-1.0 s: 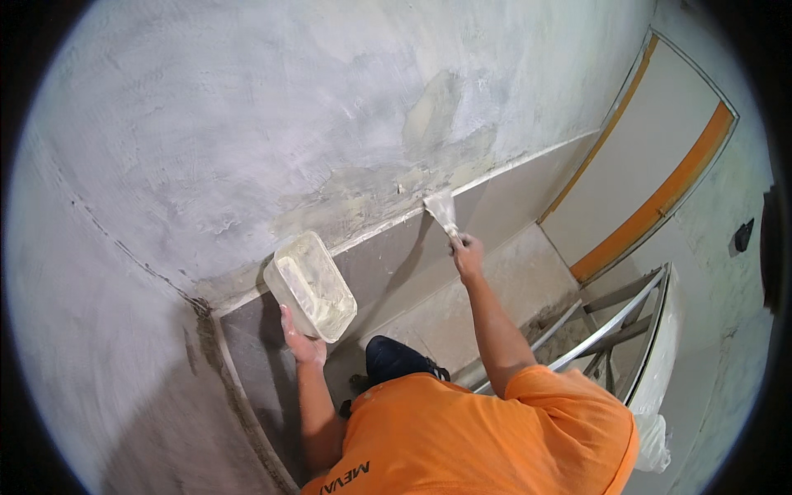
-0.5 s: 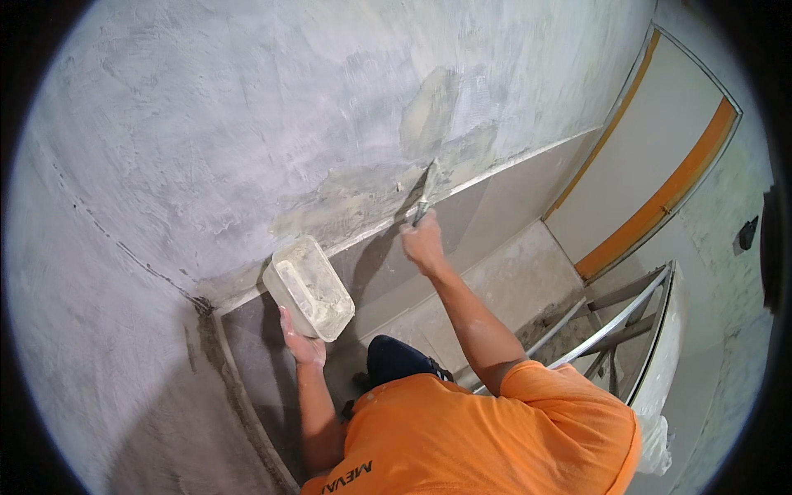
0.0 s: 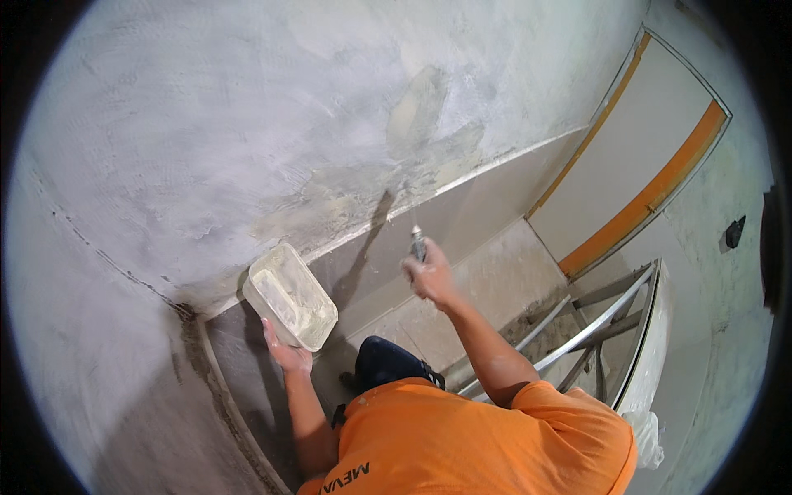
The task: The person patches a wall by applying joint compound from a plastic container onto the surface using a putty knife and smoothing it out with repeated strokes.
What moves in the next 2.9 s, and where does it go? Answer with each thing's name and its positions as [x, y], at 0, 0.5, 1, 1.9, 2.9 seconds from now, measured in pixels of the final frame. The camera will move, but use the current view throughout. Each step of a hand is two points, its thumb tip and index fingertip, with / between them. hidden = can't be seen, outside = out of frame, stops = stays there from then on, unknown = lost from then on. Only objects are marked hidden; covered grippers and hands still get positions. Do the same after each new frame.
white plastic compound container: [291, 296] [273, 306] [283, 295] [295, 288] [302, 286]
metal putty knife: [416, 230] [375, 160] [405, 165] [381, 229] [428, 186]
left hand: [260, 319]/[274, 301] [241, 334]/[255, 309] [248, 324]/[263, 300] [262, 313]/[275, 292] [268, 310]/[284, 288]
right hand: [402, 265]/[411, 260] [372, 208]/[389, 183] [390, 210]/[410, 187] [389, 260]/[399, 247] [406, 224]/[428, 209]

